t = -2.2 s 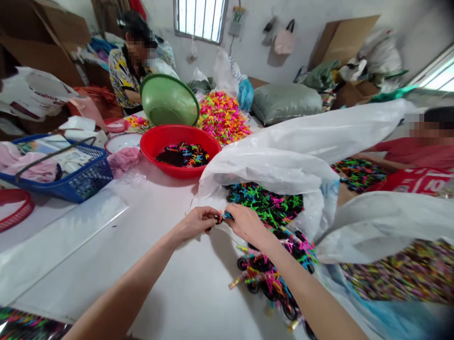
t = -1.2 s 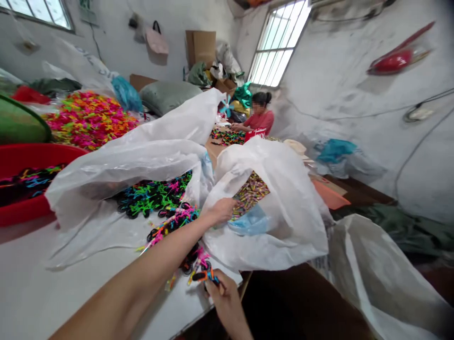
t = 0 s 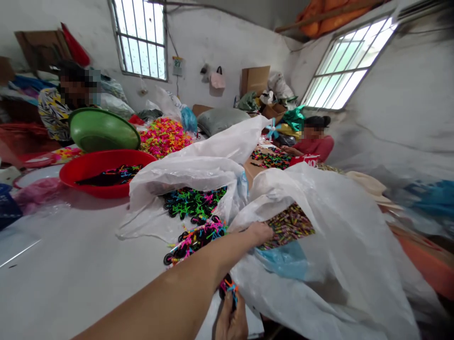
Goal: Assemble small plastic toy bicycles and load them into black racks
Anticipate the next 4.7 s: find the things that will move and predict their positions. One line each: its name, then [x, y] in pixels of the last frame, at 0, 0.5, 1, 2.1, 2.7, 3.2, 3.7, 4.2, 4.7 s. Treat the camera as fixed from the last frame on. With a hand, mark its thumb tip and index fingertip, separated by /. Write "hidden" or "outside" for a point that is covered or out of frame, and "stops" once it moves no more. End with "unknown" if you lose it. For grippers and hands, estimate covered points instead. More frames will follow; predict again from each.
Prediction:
blue and orange toy bicycle: [229, 289] [223, 276] [170, 285] [166, 250] [157, 260] stops
pink toy bicycle: hidden hidden hidden hidden [181, 231] [292, 293] outside [224, 301] [215, 313]
left hand: [279, 235]/[282, 238] [189, 278]/[192, 282] [155, 281]/[161, 282] [146, 259]/[156, 247] [158, 213]/[162, 212] [261, 232]/[265, 230] [284, 234]/[284, 233] [226, 316]/[230, 316] [191, 323]/[195, 316]
right hand: [230, 295]/[232, 288] [216, 282]/[217, 276] [164, 277]/[169, 288] [198, 190]/[198, 195] [168, 228]/[163, 223] [280, 288]/[279, 290] outside [232, 306]/[230, 320] [205, 317]/[206, 330]

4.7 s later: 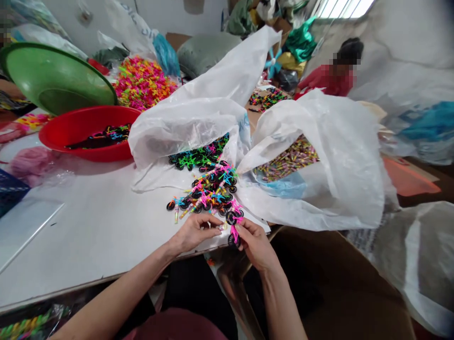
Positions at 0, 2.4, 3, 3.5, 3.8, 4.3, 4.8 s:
black plastic rack: hidden [171, 240] [120, 246] [157, 241] [170, 241] [172, 241] [170, 250]
blue and orange toy bicycle: [179, 203] [179, 203] [168, 209] [148, 214] [151, 217] [137, 228] [139, 229]
pink toy bicycle: [233, 228] [172, 181] stops
left hand: [222, 231]/[223, 227] [145, 229]/[167, 225] [74, 261]/[61, 244] [142, 262]/[142, 250] [151, 260]/[149, 249] [147, 261]/[148, 248] [143, 266]/[145, 251]

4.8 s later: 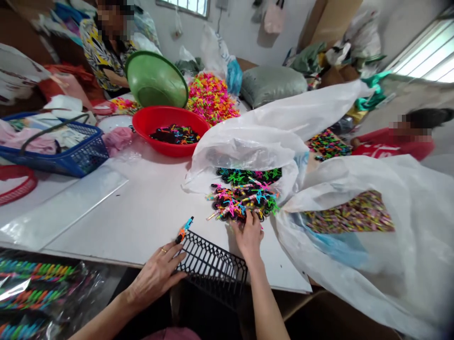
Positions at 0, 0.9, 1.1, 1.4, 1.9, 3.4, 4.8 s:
black plastic rack: [211, 267] [207, 250] [208, 249] [209, 249] [208, 246] [204, 250] [204, 246]
blue and orange toy bicycle: [184, 230] [179, 225] [180, 222] [180, 223] [181, 218] [184, 216] hidden
pink toy bicycle: [220, 193] [220, 193] [195, 199] [193, 248] [174, 244] [167, 241] [164, 246]
pink toy bicycle: hidden hidden [210, 218] [210, 218] [210, 218] [199, 217] hidden
left hand: [182, 271]/[187, 255] [185, 263]/[186, 246] [184, 264]/[184, 247] [175, 263]/[179, 248] [170, 258]/[178, 251] [167, 256]/[162, 231] [177, 219]/[186, 215]
right hand: [238, 224]/[250, 213] [198, 208]/[199, 206] [197, 206]/[200, 207] [185, 247]/[185, 246] [178, 258]/[173, 251] [199, 227]/[202, 223] unknown

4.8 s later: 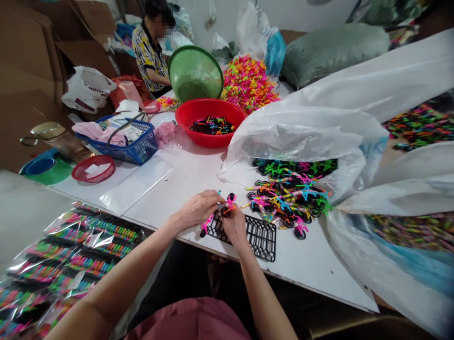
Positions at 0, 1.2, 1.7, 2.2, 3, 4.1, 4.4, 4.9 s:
black plastic rack: [243, 232] [251, 252] [242, 255] [241, 233] [241, 232] [242, 232] [246, 234] [243, 235]
blue and orange toy bicycle: hidden [222, 210] [221, 213] [218, 194] [216, 199] [217, 201] [218, 203] [220, 199]
pink toy bicycle: [206, 226] [210, 248] [205, 249] [206, 225] [206, 228] [213, 222] [215, 224] [208, 232]
pink toy bicycle: hidden [228, 213] [228, 216] [222, 197] [220, 201] stops
pink toy bicycle: hidden hidden [258, 199] [258, 196] [245, 209] [218, 225] [220, 226] [214, 228]
orange and pink toy bicycle: hidden hidden hidden hidden hidden [252, 187] [244, 193] [246, 193]
left hand: [217, 203]/[225, 200] [226, 228]/[235, 222] [224, 228]/[229, 228] [224, 207]/[223, 207] [220, 212]/[218, 203] [215, 244]/[223, 240] [214, 244]/[223, 244] [220, 216]/[226, 208]

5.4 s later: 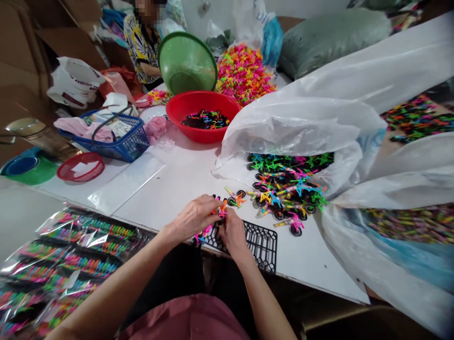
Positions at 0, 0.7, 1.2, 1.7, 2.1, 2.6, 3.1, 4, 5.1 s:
black plastic rack: [240, 242] [234, 248] [231, 239] [233, 232] [232, 230] [236, 227] [239, 241] [236, 241] [234, 236]
pink toy bicycle: [199, 235] [193, 249] [196, 237] [201, 210] [201, 216] [204, 218] [198, 241] [196, 244] [192, 238]
pink toy bicycle: [206, 231] [199, 244] [201, 233] [205, 212] [206, 218] [208, 220] [204, 238] [202, 241] [197, 235]
orange and pink toy bicycle: [221, 210] [218, 211] [214, 200] [217, 198] [215, 199] [216, 199] [220, 203] [220, 205] [215, 201]
orange and green toy bicycle: [237, 198] [223, 188] [228, 187] [213, 224] [209, 237] [213, 225] [210, 237] [207, 240] [203, 234]
left hand: [218, 213]/[223, 205] [214, 226]/[221, 224] [215, 211]/[220, 209] [202, 228]/[211, 221] [209, 246]/[215, 232] [208, 244]/[216, 239] [222, 210]/[222, 209] [215, 219]/[224, 218] [211, 212]/[220, 211]
right hand: [222, 215]/[218, 212] [223, 199]/[218, 200] [228, 197]/[232, 198] [215, 226]/[210, 224] [215, 240]/[209, 235] [212, 237]/[208, 234] [250, 191]/[246, 192] [236, 207]/[233, 209] [264, 181]/[259, 182]

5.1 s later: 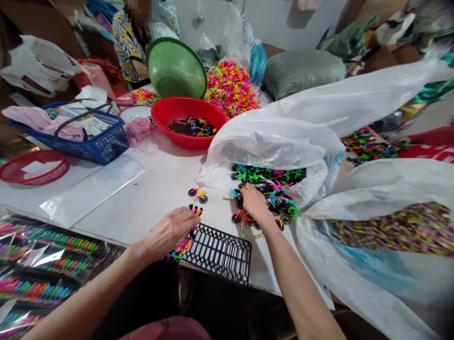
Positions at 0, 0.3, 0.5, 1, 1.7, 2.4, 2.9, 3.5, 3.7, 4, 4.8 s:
black plastic rack: [216, 252] [211, 247] [209, 249] [195, 266] [195, 266] [209, 251] [211, 249] [212, 257] [211, 256] [204, 254] [207, 238]
pink toy bicycle: [170, 254] [167, 245] [165, 246] [156, 255] [156, 255] [163, 246] hidden hidden hidden hidden hidden
pink toy bicycle: [177, 251] [173, 242] [170, 244] [162, 254] [162, 254] [169, 246] hidden hidden hidden hidden hidden
orange and pink toy bicycle: [199, 212] hidden hidden hidden hidden hidden hidden [195, 219] [194, 219] [188, 217] hidden
orange and green toy bicycle: [183, 249] [179, 241] [178, 243] [171, 252] [171, 252] [176, 246] [180, 244] [180, 259] [177, 260] [171, 258] [176, 243]
yellow and pink toy bicycle: [198, 195] [198, 195] [198, 195] [198, 195] [198, 195] [198, 195] [198, 195] [198, 193] [198, 188] [201, 191] [194, 243]
blue toy bicycle: [238, 195] [239, 195] [230, 192] [216, 211] [226, 232] [202, 221] [202, 212] [201, 223] [199, 223] [193, 220] [189, 209]
left hand: [194, 224]/[203, 223] [193, 216]/[202, 215] [201, 206]/[202, 195] [220, 216]/[224, 213] [188, 221]/[195, 210] [197, 219]/[204, 216] [200, 222]/[204, 219] [191, 235]/[204, 233] [188, 239]/[202, 234] [181, 237]/[196, 231] [181, 219]/[193, 211]
right hand: [248, 193]/[243, 193] [249, 197]/[245, 196] [237, 196]/[236, 194] [214, 228]/[217, 228] [205, 236]/[210, 238] [199, 225]/[198, 222] [202, 225]/[198, 221] [202, 197]/[202, 192] [199, 195]/[197, 187] [196, 204]/[196, 202] [186, 246]/[187, 245]

